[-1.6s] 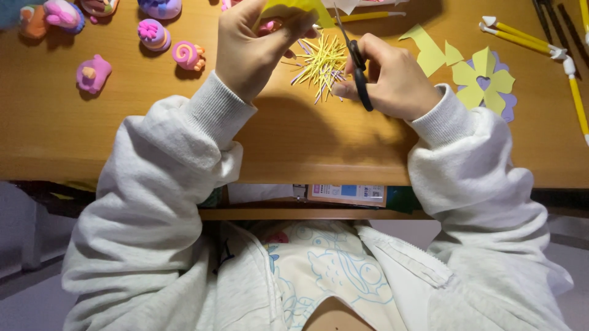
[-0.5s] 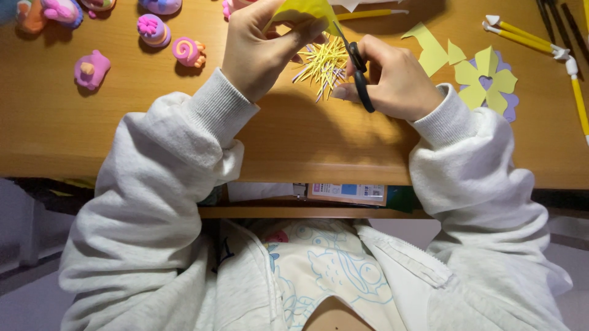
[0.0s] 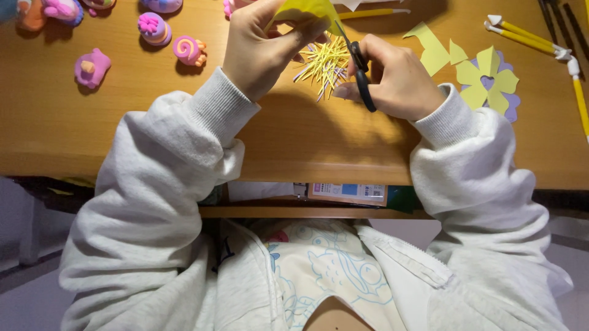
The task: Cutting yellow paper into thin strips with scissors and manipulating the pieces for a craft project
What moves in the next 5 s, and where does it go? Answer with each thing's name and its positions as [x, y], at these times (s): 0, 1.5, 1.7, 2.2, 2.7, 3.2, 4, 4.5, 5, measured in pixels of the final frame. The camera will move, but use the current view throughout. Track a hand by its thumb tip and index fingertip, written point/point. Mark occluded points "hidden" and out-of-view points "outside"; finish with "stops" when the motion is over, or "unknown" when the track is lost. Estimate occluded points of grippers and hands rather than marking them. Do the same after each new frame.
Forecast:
black-handled scissors: [358, 63] [361, 61] [361, 60] [362, 61] [362, 60] [361, 59] [366, 48] [357, 62] [357, 62]
folded yellow paper: [309, 12] [316, 20] [317, 20] [320, 26] [326, 34] [328, 41] [306, 3] stops
left hand: [325, 25]/[320, 21] [332, 41]/[331, 29] [333, 41]/[332, 31] [336, 46]/[333, 41] [340, 55]/[337, 53] [342, 60]/[341, 60] [319, 21]/[317, 13] [324, 26]/[321, 20] [325, 26]/[323, 17]
right hand: [333, 93]/[355, 75] [336, 76]/[360, 73] [338, 73]/[365, 73] [338, 72]/[367, 74] [338, 73]/[364, 74] [342, 80]/[363, 75] [338, 74]/[361, 65] [334, 94]/[352, 71] [333, 93]/[353, 77]

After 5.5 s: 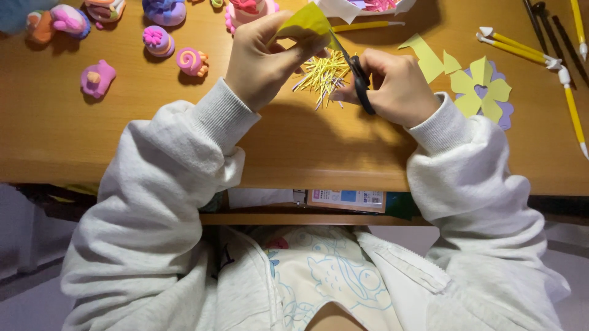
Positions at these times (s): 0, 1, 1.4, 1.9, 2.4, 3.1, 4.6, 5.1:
black-handled scissors: [356, 72] [358, 72] [356, 70] [357, 69] [357, 70] [376, 55] [481, 68] [489, 66]
folded yellow paper: [306, 24] [316, 36] [321, 43] [325, 53] [328, 56] [335, 84] outside outside
yellow sculpting tool with white tips: [361, 26] [361, 26] [361, 26] [361, 26] [361, 26] [361, 26] [375, 18] [395, 12]
left hand: [324, 43]/[321, 33] [333, 56]/[332, 49] [336, 63]/[335, 57] [340, 71]/[341, 62] [341, 75]/[343, 70] [347, 103]/[344, 96] [319, 37]/[330, 32] [340, 31]/[336, 36]
right hand: [332, 96]/[355, 86] [336, 83]/[364, 85] [332, 85]/[354, 85] [332, 87]/[361, 81] [334, 86]/[359, 83] [341, 74]/[350, 72] [477, 96]/[491, 66] [486, 97]/[494, 69]

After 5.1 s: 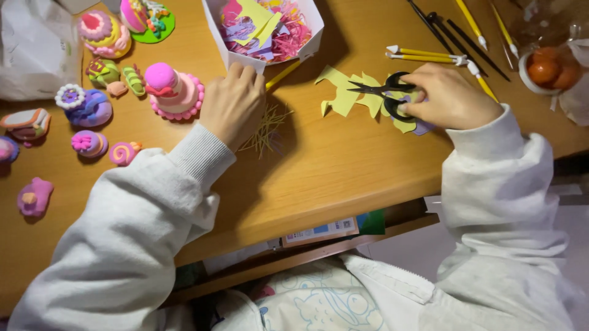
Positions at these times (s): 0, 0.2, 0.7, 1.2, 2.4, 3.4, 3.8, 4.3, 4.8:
yellow sculpting tool with white tips: [283, 74] [293, 75] [299, 110] [297, 87] [309, 103] [285, 122] [301, 112] [308, 105] [311, 110]
left hand: [254, 89]/[252, 95] [264, 93]/[253, 99] [289, 106]/[281, 111] [275, 131]/[257, 117] [247, 113]/[243, 114] [256, 109]/[253, 109] [249, 104]/[245, 102] stops
right hand: [403, 108]/[401, 81] [501, 19]/[498, 11] [310, 110]/[292, 90] [293, 88]/[277, 60] [297, 97]/[274, 79] [273, 116]/[250, 92] [285, 95]/[267, 62] [287, 85]/[271, 54] [285, 85]/[270, 51]

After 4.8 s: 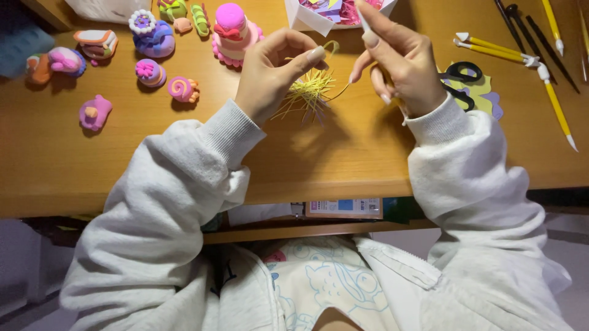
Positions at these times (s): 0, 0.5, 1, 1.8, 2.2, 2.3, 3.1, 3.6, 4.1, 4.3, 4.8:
yellow sculpting tool with white tips: [385, 70] [388, 65] [392, 64] [373, 65] [361, 74] [361, 74] [362, 70] [356, 81] [384, 68] [354, 86] [387, 67]
thin yellow paper strip: [333, 43] [346, 27] hidden hidden hidden hidden hidden hidden hidden hidden hidden
thin yellow paper strip: hidden hidden hidden hidden hidden [312, 58] [321, 33] [328, 30] [327, 35] [333, 31] [335, 37]
left hand: [321, 53]/[317, 51] [338, 24]/[331, 26] [328, 12]/outside [321, 55]/[306, 53] [291, 67]/[299, 64] [304, 74]/[294, 69] [310, 24]/[304, 30] [326, 35]/[323, 39] [310, 29]/[309, 30] [315, 33]/[315, 37] [317, 34]/[316, 38]
right hand: [362, 40]/[355, 1] [375, 26]/outside [382, 26]/outside [357, 45]/[342, 19] [346, 65]/[332, 35] [345, 65]/[331, 35] [347, 58]/[335, 28] [340, 57]/[330, 27] [378, 28]/outside [338, 61]/[333, 14] [381, 21]/outside

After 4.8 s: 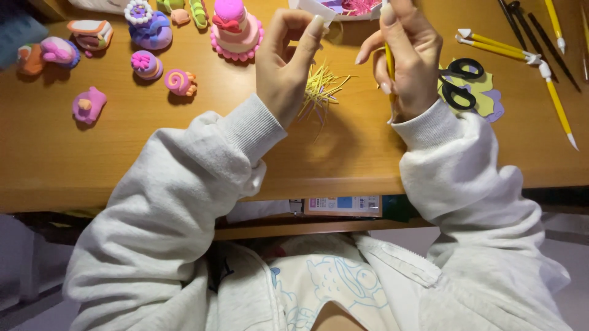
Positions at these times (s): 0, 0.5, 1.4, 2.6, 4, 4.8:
yellow sculpting tool with white tips: [389, 61] [381, 66] [391, 56] [370, 68] [399, 56] [370, 66]
thin yellow paper strip: hidden hidden hidden [336, 25] [349, 30] [342, 34]
left hand: [319, 25]/[318, 29] [329, 31]/[326, 38] unknown
right hand: [385, 13]/outside [370, 18]/outside [390, 10]/outside [353, 53]/[335, 23] [386, 14]/outside [355, 39]/[340, 11]

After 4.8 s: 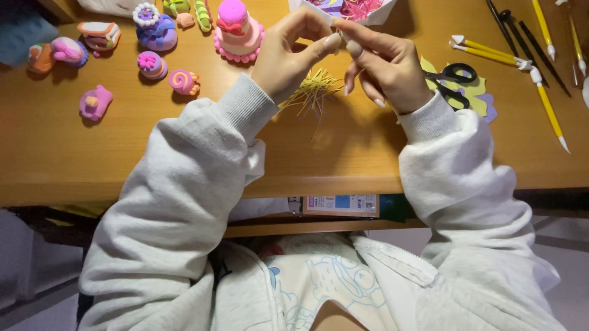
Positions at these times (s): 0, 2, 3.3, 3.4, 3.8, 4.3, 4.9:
yellow sculpting tool with white tips: [367, 70] [393, 63] [370, 75] [369, 78] [369, 68] [366, 72] [376, 62]
left hand: [338, 39]/[330, 37] [337, 18]/[332, 13] [330, 31]/[321, 38] [334, 32]/[323, 38] [333, 39]/[325, 41] [330, 38]/[322, 42] [336, 46]/[327, 50]
right hand: [353, 44]/[339, 18] [386, 16]/outside [357, 51]/[338, 16] [353, 47]/[335, 22] [353, 45]/[341, 17] [348, 51]/[332, 23] [359, 32]/[348, 5]

